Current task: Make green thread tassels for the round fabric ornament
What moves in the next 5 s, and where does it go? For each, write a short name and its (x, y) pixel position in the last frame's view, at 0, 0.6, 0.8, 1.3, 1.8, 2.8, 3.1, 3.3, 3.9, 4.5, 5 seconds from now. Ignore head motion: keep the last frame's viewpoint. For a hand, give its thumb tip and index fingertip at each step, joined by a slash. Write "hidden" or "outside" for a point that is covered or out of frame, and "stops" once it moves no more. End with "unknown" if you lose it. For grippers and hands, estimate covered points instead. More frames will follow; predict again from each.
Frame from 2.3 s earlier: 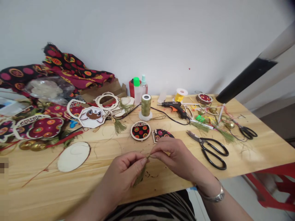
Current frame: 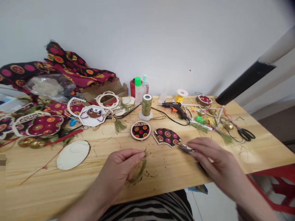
green thread bundle: (139, 171) (140, 174) (141, 173) (145, 165) (146, 166) (144, 168) (140, 170) (140, 171) (140, 173) (143, 170) (140, 168)
large black scissors: (194, 155) (203, 159) stops
left hand: (146, 153)/(147, 156) (150, 157)/(152, 164) (146, 154)/(148, 165) (145, 155)/(154, 155) (144, 155)/(152, 154) (146, 153)/(150, 151) (146, 153)/(150, 148) (150, 154)/(155, 151) (149, 153)/(153, 147) (148, 155)/(158, 146) (147, 151)/(157, 149)
right hand: (195, 151)/(186, 148) (147, 161)/(144, 157) (150, 156)/(146, 156) (158, 146)/(156, 151) (159, 145)/(158, 150) (155, 148)/(155, 154) (153, 154)/(151, 160) (155, 153)/(151, 160) (153, 153)/(149, 159) (151, 152)/(149, 159) (152, 150)/(151, 156)

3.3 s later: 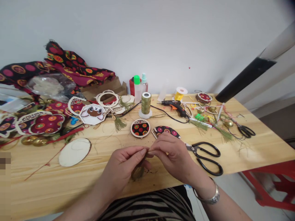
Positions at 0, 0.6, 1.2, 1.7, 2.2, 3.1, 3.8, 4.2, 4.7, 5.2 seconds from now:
green thread bundle: (139, 167) (139, 169) (142, 166) (139, 164) (141, 169) (132, 160) (136, 157) (136, 157) (133, 158) (134, 160)
single thin green thread: hidden hidden hidden hidden hidden hidden (161, 146) (155, 135) (139, 163) (139, 167)
left hand: (149, 151)/(154, 147) (148, 150)/(152, 144) (146, 152)/(157, 143) (146, 148)/(155, 145) (151, 154)/(155, 156) (134, 141)/(136, 143) (144, 147)/(145, 150) (143, 147)/(145, 151) (139, 142)/(139, 144) (138, 141)/(138, 144)
right hand: (154, 149)/(150, 156) (152, 150)/(148, 155) (150, 148)/(149, 155) (152, 147)/(150, 153) (151, 147)/(152, 154) (151, 182)/(153, 185) (163, 137)/(163, 142) (161, 132)/(157, 134) (145, 162)/(139, 167) (144, 167)/(139, 171)

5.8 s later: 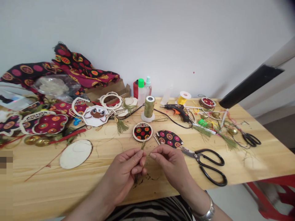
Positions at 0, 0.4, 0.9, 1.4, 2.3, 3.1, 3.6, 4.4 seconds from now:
green thread bundle: (140, 161) (145, 160) (147, 158) (150, 160) (151, 157) (142, 154) (145, 147) (144, 145)
left hand: (146, 152)/(146, 156) (150, 155)/(151, 164) (151, 157)/(151, 165) (154, 159)/(153, 171) (152, 160)/(154, 169) (141, 146)/(144, 145) (139, 137)/(145, 136) (133, 134)/(136, 127)
right hand: (151, 154)/(150, 158) (154, 151)/(153, 157) (157, 146)/(153, 148) (149, 161)/(146, 153) (159, 145)/(162, 150) (156, 145)/(153, 143) (153, 145)/(149, 144) (150, 147)/(155, 152)

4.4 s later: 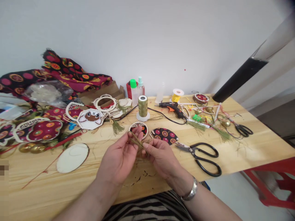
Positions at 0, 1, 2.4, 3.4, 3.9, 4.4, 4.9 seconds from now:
green thread bundle: (139, 144) (138, 149) (153, 142) (142, 153) (140, 159) (142, 155) (130, 168)
left hand: (128, 134)/(130, 127) (131, 138)/(130, 134) (129, 148)/(133, 154) (141, 147)/(150, 141) (144, 151)/(150, 146) (146, 151)/(149, 157) (134, 148)/(137, 151)
right hand: (144, 145)/(150, 150) (140, 147)/(144, 152) (152, 139)/(154, 143) (147, 148)/(146, 152) (146, 149)/(143, 153) (150, 144)/(148, 146) (198, 150)/(193, 144)

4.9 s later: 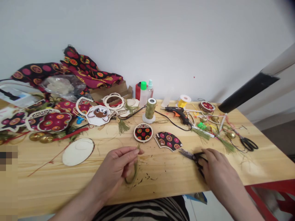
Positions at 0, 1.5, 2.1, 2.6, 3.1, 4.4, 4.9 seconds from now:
large black scissors: (198, 161) (167, 184) (165, 181) (169, 183) (181, 193) (205, 155) (205, 155)
single thin green thread: hidden hidden hidden hidden (159, 169) (162, 170) (167, 166)
left hand: (140, 149)/(143, 153) (142, 155)/(145, 158) (145, 158)/(148, 163) (137, 151)/(139, 154) (133, 148)/(135, 149) stops
right hand: (202, 159)/(197, 152) (162, 202)/(161, 190) (161, 192)/(162, 194) (164, 212)/(170, 195) (185, 206)/(184, 195) (167, 173)/(165, 176) (173, 163)/(172, 171)

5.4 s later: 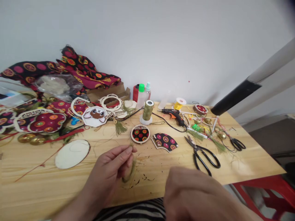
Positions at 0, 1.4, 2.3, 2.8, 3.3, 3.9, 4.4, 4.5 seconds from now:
green thread bundle: (130, 169) (144, 160) (147, 161) (147, 158) (148, 163) (148, 164) (152, 159) (152, 160)
left hand: (134, 149)/(136, 151) (147, 156)/(151, 166) (149, 157)/(153, 169) (148, 157)/(149, 168) (152, 161)/(150, 177) (151, 159)/(154, 170) (152, 158)/(151, 172) (153, 159)/(151, 173)
right hand: (155, 201)/outside (151, 156)/(151, 160) (152, 156)/(152, 161) (152, 156)/(149, 152) (150, 165)/(149, 159) (151, 156)/(154, 162) (154, 161)/(150, 153) (153, 164)/(150, 154)

